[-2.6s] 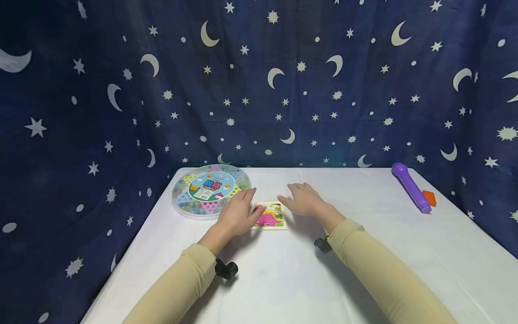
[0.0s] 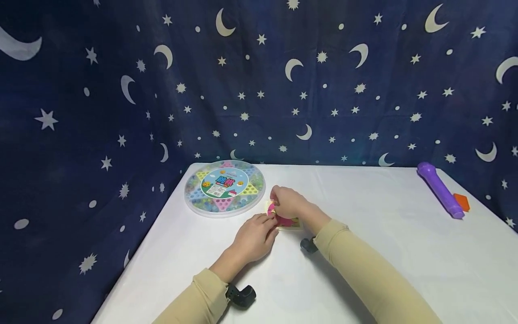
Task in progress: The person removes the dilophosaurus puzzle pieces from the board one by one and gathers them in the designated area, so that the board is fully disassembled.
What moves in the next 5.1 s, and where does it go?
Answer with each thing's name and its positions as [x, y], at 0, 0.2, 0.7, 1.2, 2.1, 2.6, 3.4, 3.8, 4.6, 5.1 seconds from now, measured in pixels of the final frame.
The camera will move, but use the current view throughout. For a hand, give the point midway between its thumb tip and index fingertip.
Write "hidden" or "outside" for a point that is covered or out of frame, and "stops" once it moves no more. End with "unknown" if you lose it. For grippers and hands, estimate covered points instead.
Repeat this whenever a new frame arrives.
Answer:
pink dinosaur head puzzle piece: [274, 207] [274, 207] [284, 197] [306, 199] hidden hidden hidden hidden [307, 201] [307, 201]
pale cream puzzle piece: [283, 207] [283, 207] [283, 207] [283, 207] [283, 207] [282, 205] [282, 203] [286, 203] [310, 197] [320, 200]
right hand: [276, 206] [275, 205] [284, 200] [310, 196] [285, 206] [281, 210] [283, 206] [286, 204] [313, 193] [323, 197]

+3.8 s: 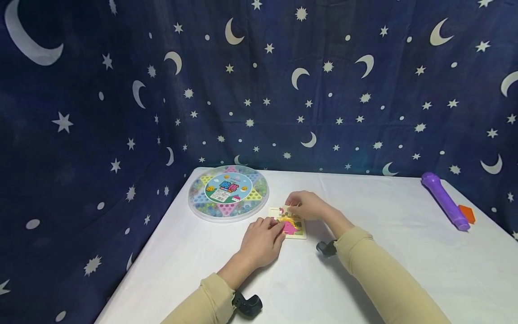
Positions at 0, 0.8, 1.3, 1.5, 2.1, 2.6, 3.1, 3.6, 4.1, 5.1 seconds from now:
pale cream puzzle piece: [290, 209] [314, 204] [324, 207] stops
green foliage corner puzzle piece: [296, 214] [296, 214] [296, 214] [296, 214] [296, 214] [296, 214] [296, 214] [295, 213] [294, 212] [320, 209]
right hand: [290, 210] [317, 200] [327, 204] [329, 206] [326, 207] [302, 209] [296, 214] [296, 216] [294, 213] [322, 204]

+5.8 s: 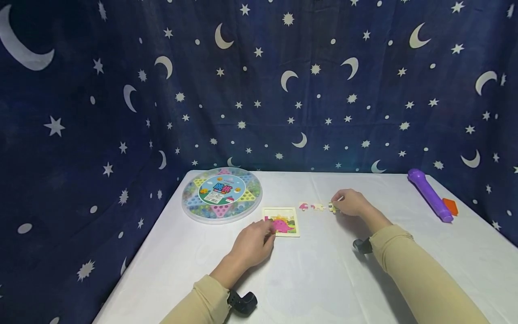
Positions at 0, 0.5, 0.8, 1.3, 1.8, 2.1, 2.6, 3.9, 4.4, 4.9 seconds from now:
pink dinosaur neck puzzle piece: [270, 220] [270, 220] [270, 220] [270, 220] [270, 220] [269, 220] [269, 220] [270, 219] [285, 212] [305, 213]
right hand: [336, 205] [338, 208] [337, 207] [296, 209] [272, 220] [270, 221] [273, 221] [271, 219] [287, 212] [307, 214]

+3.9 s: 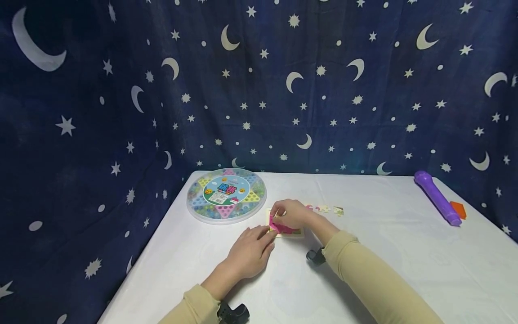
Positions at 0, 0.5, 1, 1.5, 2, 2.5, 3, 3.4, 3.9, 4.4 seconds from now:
pink dinosaur neck puzzle piece: [274, 220] [289, 213] [310, 214] [310, 218] stops
right hand: [275, 220] [291, 213] [312, 215] [313, 217] [306, 218] [290, 221] [290, 221] [291, 221] [286, 218] [292, 212]

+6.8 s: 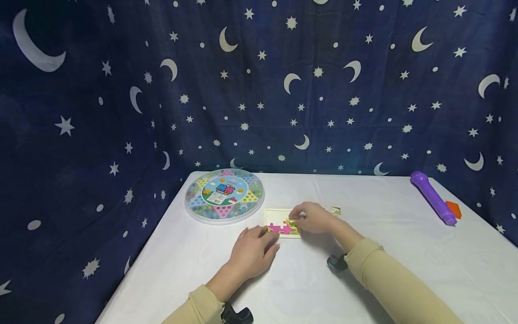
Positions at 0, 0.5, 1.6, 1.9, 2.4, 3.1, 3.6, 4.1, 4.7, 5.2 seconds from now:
yellow-green edge puzzle piece: [291, 223] [289, 222] [291, 219] [303, 214] [327, 217] [341, 222] stops
right hand: [294, 222] [291, 224] [292, 221] [302, 215] [328, 219] [345, 224] [325, 223] [290, 224] [276, 228] [276, 230]

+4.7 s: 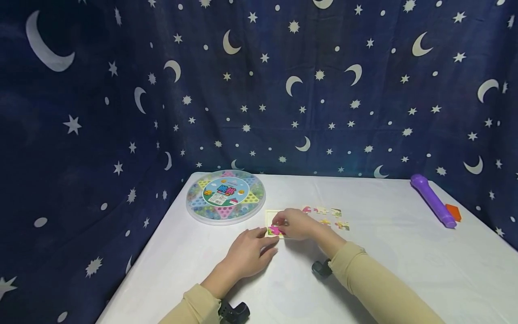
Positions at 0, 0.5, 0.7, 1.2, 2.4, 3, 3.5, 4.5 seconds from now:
pink and green corner puzzle piece: [273, 231] [272, 230] [273, 229] [274, 226] [312, 237] stops
right hand: [278, 229] [277, 230] [277, 229] [274, 229] [313, 234] [301, 232] [284, 233] [283, 230]

